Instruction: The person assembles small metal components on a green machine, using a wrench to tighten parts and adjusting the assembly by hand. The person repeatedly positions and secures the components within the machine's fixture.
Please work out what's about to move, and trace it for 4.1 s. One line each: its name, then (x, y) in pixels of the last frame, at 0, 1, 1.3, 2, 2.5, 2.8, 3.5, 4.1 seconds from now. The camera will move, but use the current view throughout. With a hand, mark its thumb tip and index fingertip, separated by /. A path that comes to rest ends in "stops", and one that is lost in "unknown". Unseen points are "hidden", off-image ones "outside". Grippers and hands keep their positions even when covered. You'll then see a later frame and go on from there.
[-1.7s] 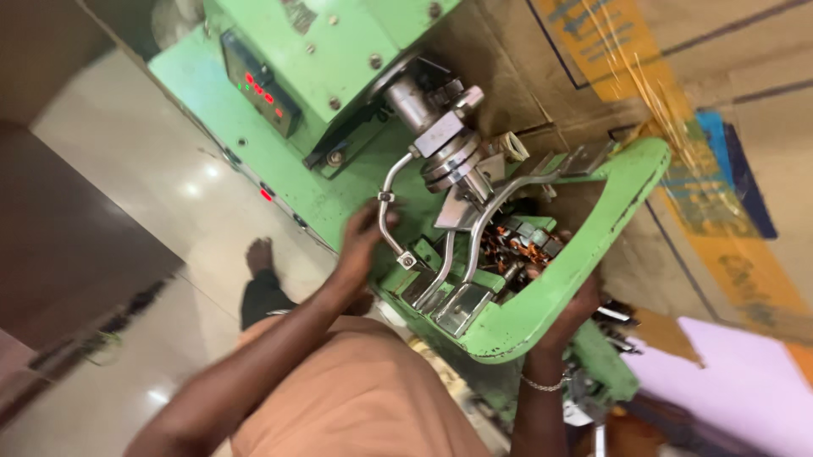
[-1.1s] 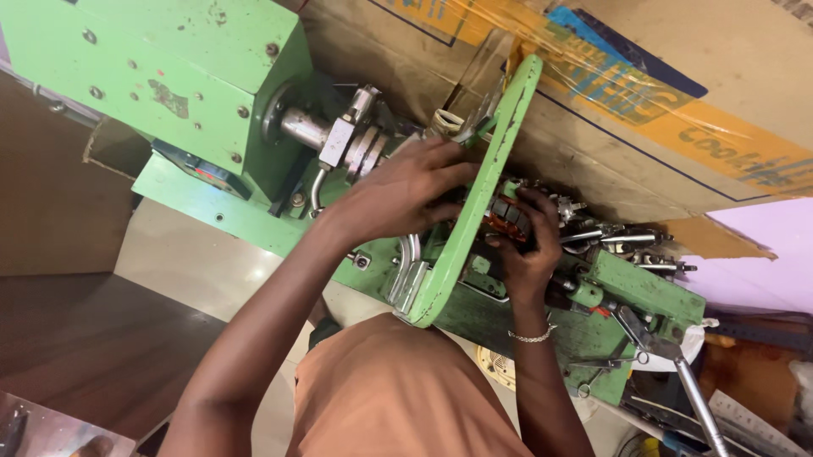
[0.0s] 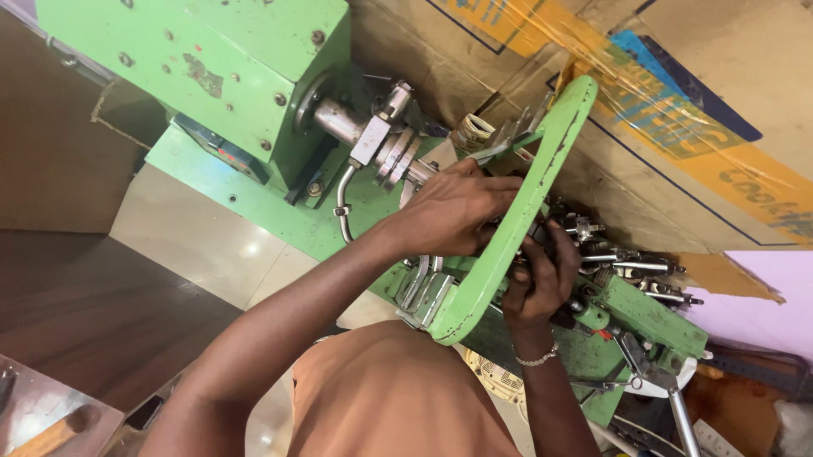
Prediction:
copper-wound motor stator: (523, 236) (532, 246) (534, 247) (503, 238) (499, 253) (505, 244) (507, 245) (514, 249)
left hand: (495, 235)/(524, 207) (501, 238)/(523, 205) (494, 236)/(528, 199) (507, 359)/(526, 333) (511, 296)/(510, 265) (515, 281)/(516, 259) (532, 275)/(526, 258) (544, 299)/(539, 284)
right hand: (520, 265)/(527, 235) (544, 261)/(547, 244) (546, 255)/(556, 224) (540, 265)/(552, 236) (528, 273)/(540, 243) (534, 270)/(548, 240) (529, 272)/(544, 242) (540, 277)/(554, 248)

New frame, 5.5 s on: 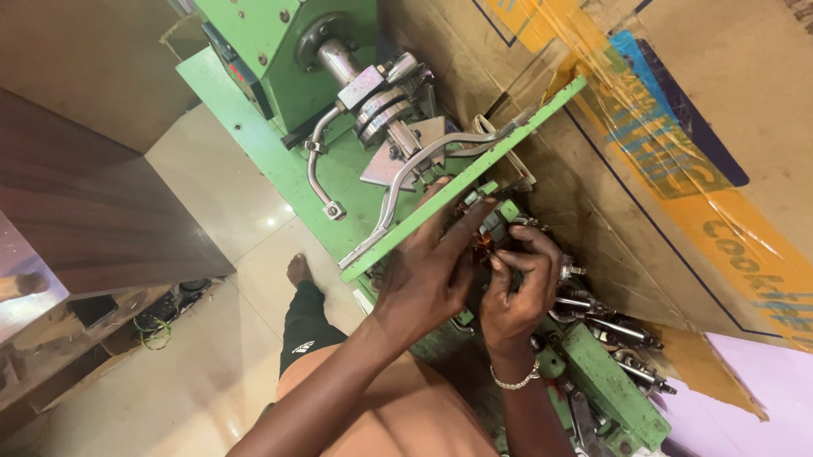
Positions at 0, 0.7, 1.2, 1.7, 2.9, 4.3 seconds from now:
copper-wound motor stator: (481, 230) (483, 222) (480, 219) (480, 219) (482, 223) (477, 214)
left hand: (456, 255)/(484, 201) (469, 256)/(490, 193) (456, 254)/(486, 188) (457, 257)/(487, 188) (475, 228)/(474, 187) (467, 223)/(475, 180)
right hand: (494, 252)/(506, 255) (503, 248)/(508, 246) (507, 242)/(514, 242) (499, 254)/(524, 240) (520, 241)/(516, 239) (523, 201)/(513, 198)

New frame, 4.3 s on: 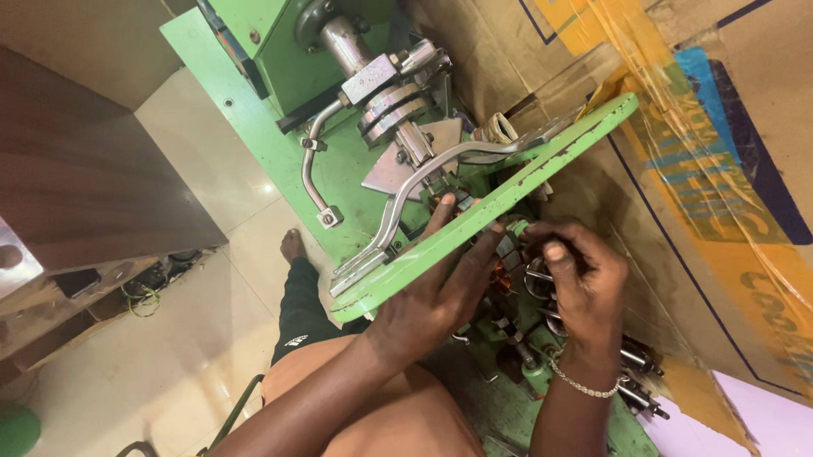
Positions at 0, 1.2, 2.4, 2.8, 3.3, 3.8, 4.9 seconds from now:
copper-wound motor stator: (493, 251) (497, 246) (493, 271) (466, 261) stops
left hand: (480, 264)/(495, 223) (484, 253)/(503, 224) (498, 278)/(503, 244) (385, 385)/(402, 378) (277, 340)/(278, 331) (155, 322)/(157, 313) (254, 315)/(257, 311)
right hand: (547, 242)/(535, 231) (534, 255)/(537, 242) (707, 366)/(666, 360) (627, 425)/(587, 412) (372, 356)/(371, 352) outside outside

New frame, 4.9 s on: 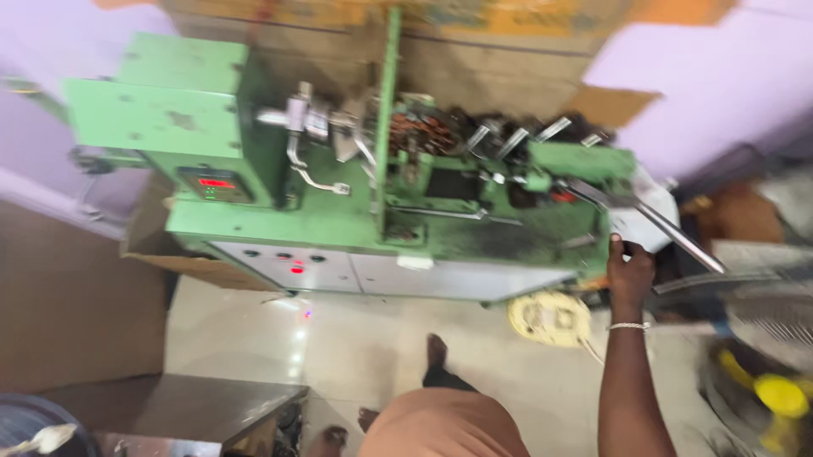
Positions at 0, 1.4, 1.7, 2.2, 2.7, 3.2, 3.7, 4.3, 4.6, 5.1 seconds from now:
copper-wound motor stator: (418, 129) (424, 167) stops
long steel scissors: (581, 241) (543, 259) (437, 189) (419, 182) (424, 181) (412, 183) stops
left hand: (349, 407)/(350, 406) (397, 126)/(412, 87) (406, 127)/(419, 94) (404, 124)/(414, 91) stops
right hand: (609, 237)/(625, 242) (532, 246)/(538, 239) (432, 170)/(441, 173) (415, 156)/(425, 149) (417, 157)/(427, 150) (413, 159)/(420, 145) (414, 169)/(422, 155) (414, 163)/(417, 148) (413, 167)/(415, 154) (414, 166)/(418, 146)

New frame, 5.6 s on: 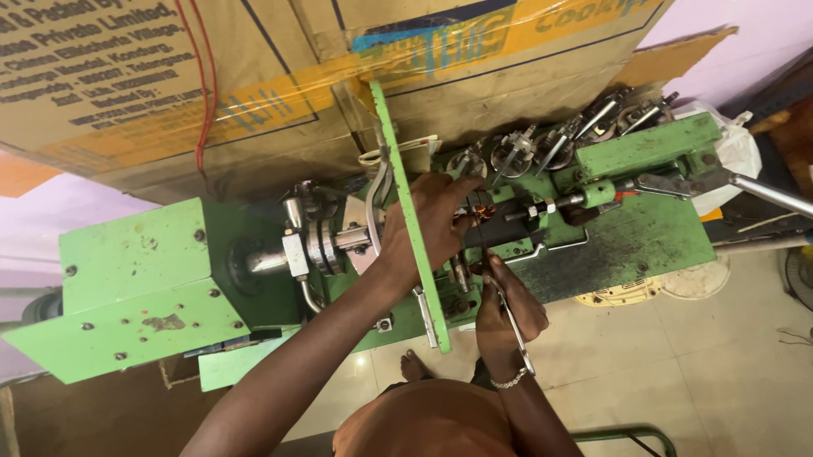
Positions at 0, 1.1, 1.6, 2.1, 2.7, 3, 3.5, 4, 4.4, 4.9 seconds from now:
long steel scissors: (502, 298) (503, 299) (519, 296) (639, 251) (588, 188) (600, 174) (598, 153) (570, 173) (563, 190) (600, 164)
left hand: (467, 224)/(478, 179) (473, 222)/(466, 180) (474, 224)/(468, 183) (475, 221)/(475, 187) (476, 214)/(463, 187) (468, 211)/(457, 188) (463, 223)/(456, 191) stops
right hand: (495, 267)/(501, 255) (495, 262)/(500, 252) (510, 271)/(519, 259) (621, 234)/(630, 219) (564, 187)/(579, 168) (577, 179)/(598, 139) (573, 160)/(591, 119) (548, 184)/(550, 168) (539, 199)/(544, 180) (592, 174)/(591, 157)

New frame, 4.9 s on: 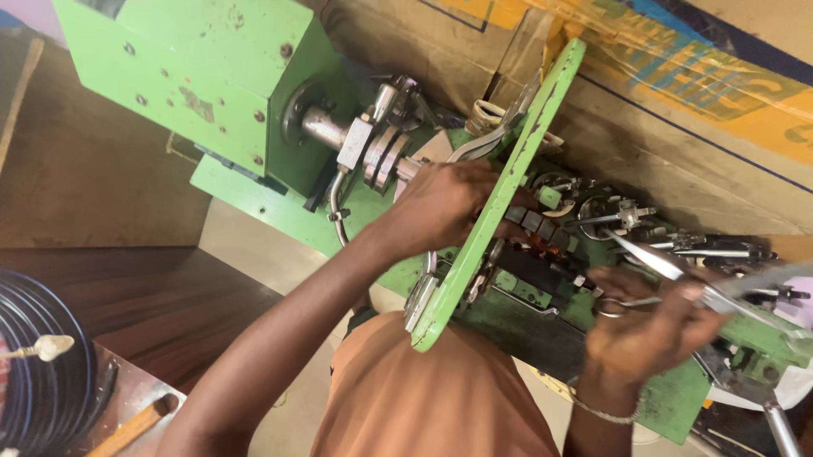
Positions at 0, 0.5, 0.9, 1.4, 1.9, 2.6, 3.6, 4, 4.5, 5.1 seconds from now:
copper-wound motor stator: (526, 226) (560, 241) (586, 244) (593, 262) (590, 255) (601, 248) (600, 259) (605, 264) (619, 281) (613, 286)
long steel scissors: (706, 294) outside outside outside (539, 341) (554, 330) (553, 318) (539, 391) outside (749, 456)
left hand: (517, 238)/(529, 198) (540, 253)/(582, 207) (600, 247)/(644, 221) (588, 258)/(717, 227) (589, 251)/(726, 208) (594, 253)/(737, 181) (592, 259)/(729, 195) (592, 268)/(687, 196) (587, 304)/(624, 250) (600, 303)/(619, 263)
right hand: (688, 297)/(702, 278) outside/(693, 447) outside outside (546, 324)/(577, 319) (563, 314)/(581, 306) (550, 304)/(588, 302) (547, 377)/(563, 359) (674, 444)/(670, 425) (728, 426)/(729, 413)

